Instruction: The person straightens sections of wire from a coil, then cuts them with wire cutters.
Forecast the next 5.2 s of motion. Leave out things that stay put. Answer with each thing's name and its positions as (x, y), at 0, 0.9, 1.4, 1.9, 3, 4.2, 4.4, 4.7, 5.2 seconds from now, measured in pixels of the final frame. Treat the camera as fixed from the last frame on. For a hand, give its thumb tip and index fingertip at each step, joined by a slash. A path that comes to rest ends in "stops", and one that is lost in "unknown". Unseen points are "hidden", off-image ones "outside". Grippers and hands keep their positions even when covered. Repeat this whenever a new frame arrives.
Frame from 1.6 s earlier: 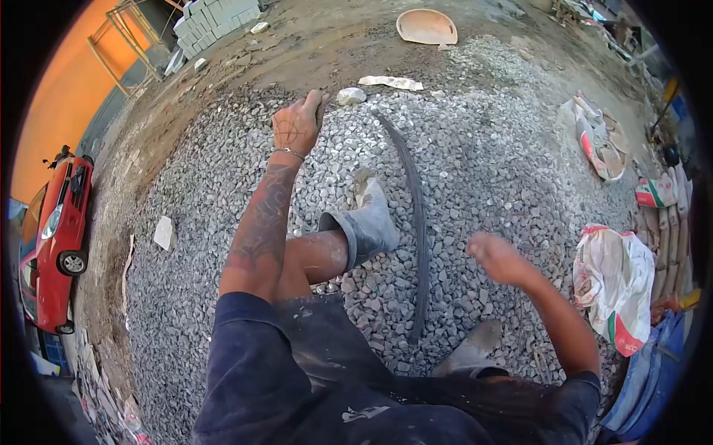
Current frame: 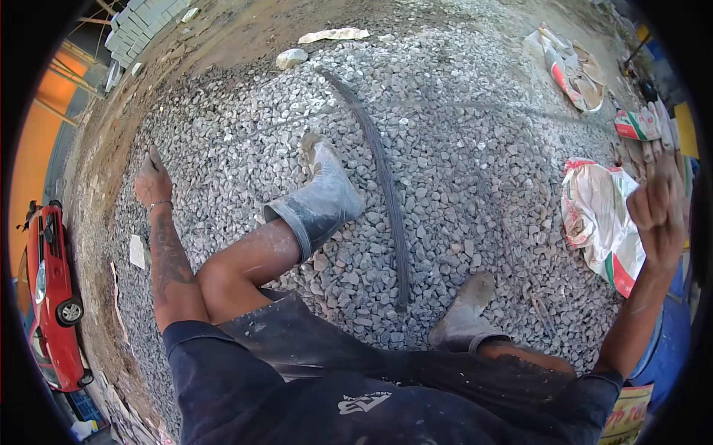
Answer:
thin dark wire strand: (410, 106) (356, 167) (364, 249) (373, 212) (523, 218) hidden hidden (404, 233) hidden
left hand: (155, 146)/(155, 160) (158, 169)/(159, 184) (142, 218)/(146, 227) (150, 196)/(154, 208) (172, 145)/(176, 151) (335, 245)/(324, 227) stops
right hand: (673, 188)/(652, 181) (692, 242)/(683, 219) (690, 250)/(676, 247) (612, 246)/(616, 256) (539, 295)/(544, 293) (396, 234)/(403, 234) stops

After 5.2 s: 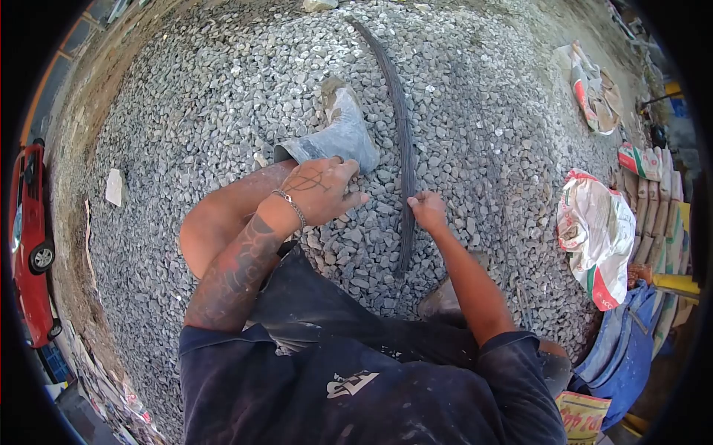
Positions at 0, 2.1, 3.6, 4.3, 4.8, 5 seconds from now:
thin dark wire strand: (411, 200) hidden (492, 154) (567, 114) (559, 123) (557, 124)

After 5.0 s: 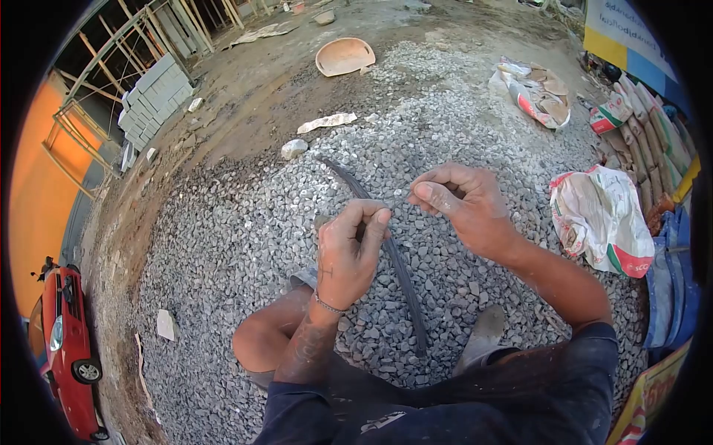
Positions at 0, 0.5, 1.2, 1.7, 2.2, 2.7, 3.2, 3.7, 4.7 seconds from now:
thin dark wire strand: (400, 199) (395, 199) (393, 208) (395, 208) (395, 211) (395, 212) (395, 211) (404, 204) (380, 164)
left hand: (385, 214)/(384, 212) (379, 211)/(380, 211) (385, 215)/(384, 216) (385, 215)/(385, 217) (388, 215)/(388, 219) (386, 216)/(388, 218) (385, 217)/(381, 216) (388, 215)/(383, 202) (326, 160)/(322, 149)
right hand: (422, 188)/(413, 191) (414, 187)/(410, 183) (406, 208)/(404, 203) (407, 206)/(407, 199) (406, 210)/(407, 204) (406, 213)/(405, 207) (407, 211)/(411, 202) (421, 215)/(421, 205) (433, 176)/(432, 171)

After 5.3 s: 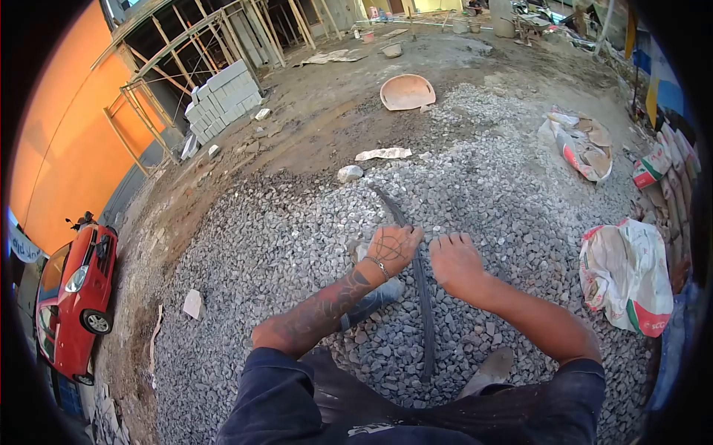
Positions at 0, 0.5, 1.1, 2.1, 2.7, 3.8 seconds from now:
thin dark wire strand: (428, 237) (422, 256) (418, 210) (372, 233) (387, 164) (354, 289)
left hand: (414, 239)/(412, 237) (420, 251)/(411, 253) (391, 195)/(385, 198) (342, 172)/(340, 168) (302, 158)/(297, 157) (230, 163)/(224, 169)
right hand: (435, 257)/(435, 250) (430, 276)/(432, 273) (443, 220)/(437, 229) (428, 272)/(418, 280) (488, 184)/(477, 201) (507, 367)/(508, 372)

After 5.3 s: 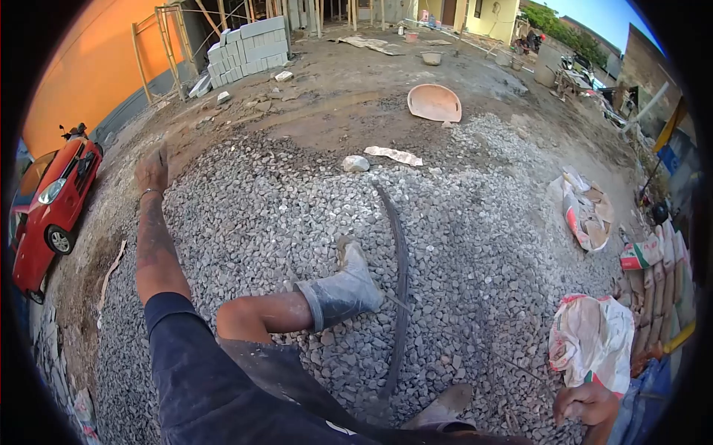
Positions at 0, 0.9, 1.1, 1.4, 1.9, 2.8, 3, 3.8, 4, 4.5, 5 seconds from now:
thin dark wire strand: (388, 296) (428, 338) (435, 325) (467, 283) (502, 349) hidden hidden hidden hidden hidden hidden
left hand: (168, 144)/(161, 157) (169, 162)/(159, 178) (167, 156)/(159, 172) (196, 126)/(186, 146) (376, 144)/(372, 125) (377, 336)/(368, 328) (378, 337)/(370, 328) (385, 343)/(378, 335) (393, 351)/(386, 348) (398, 353)/(398, 355) (397, 353)/(396, 356)
right hand: (565, 410)/(560, 413) (616, 393)/(607, 396) (629, 354)/(622, 363) (624, 340)/(618, 356) (529, 420)/(520, 429) (397, 338)/(405, 337) (399, 336)/(406, 338) stops

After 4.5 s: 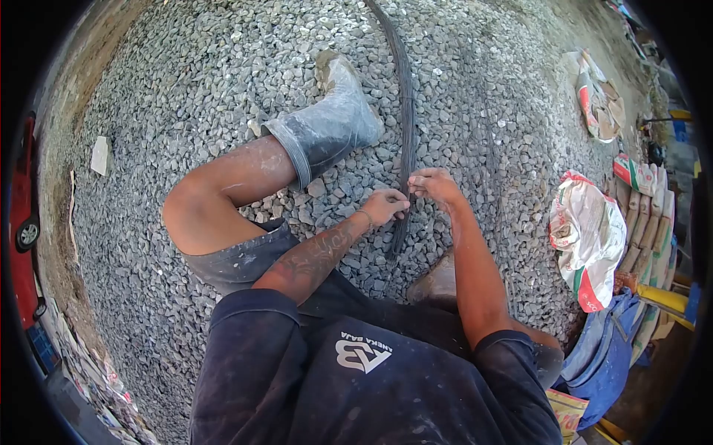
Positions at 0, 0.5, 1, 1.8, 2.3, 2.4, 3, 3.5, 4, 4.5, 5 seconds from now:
thin dark wire strand: (410, 187) (410, 188) (410, 190) (406, 196) (462, 172) (468, 171) (508, 232) (528, 211) (578, 146) (482, 138) (462, 158)
left hand: (408, 203)/(406, 204) (407, 203)/(404, 206) (405, 202)/(404, 205) (405, 202)/(404, 203) (402, 210)/(398, 194) (401, 213)/(401, 187) (397, 234)/(410, 208) (398, 233)/(410, 204) (567, 224)/(637, 193) (432, 121)/(440, 115) (425, 161)/(453, 126)
right hand: (411, 177)/(409, 180) (414, 179)/(409, 181) (413, 179)/(410, 182) (406, 189)/(405, 192) (466, 172)/(461, 178) (475, 169)/(469, 174) (582, 314)/(577, 318) unknown

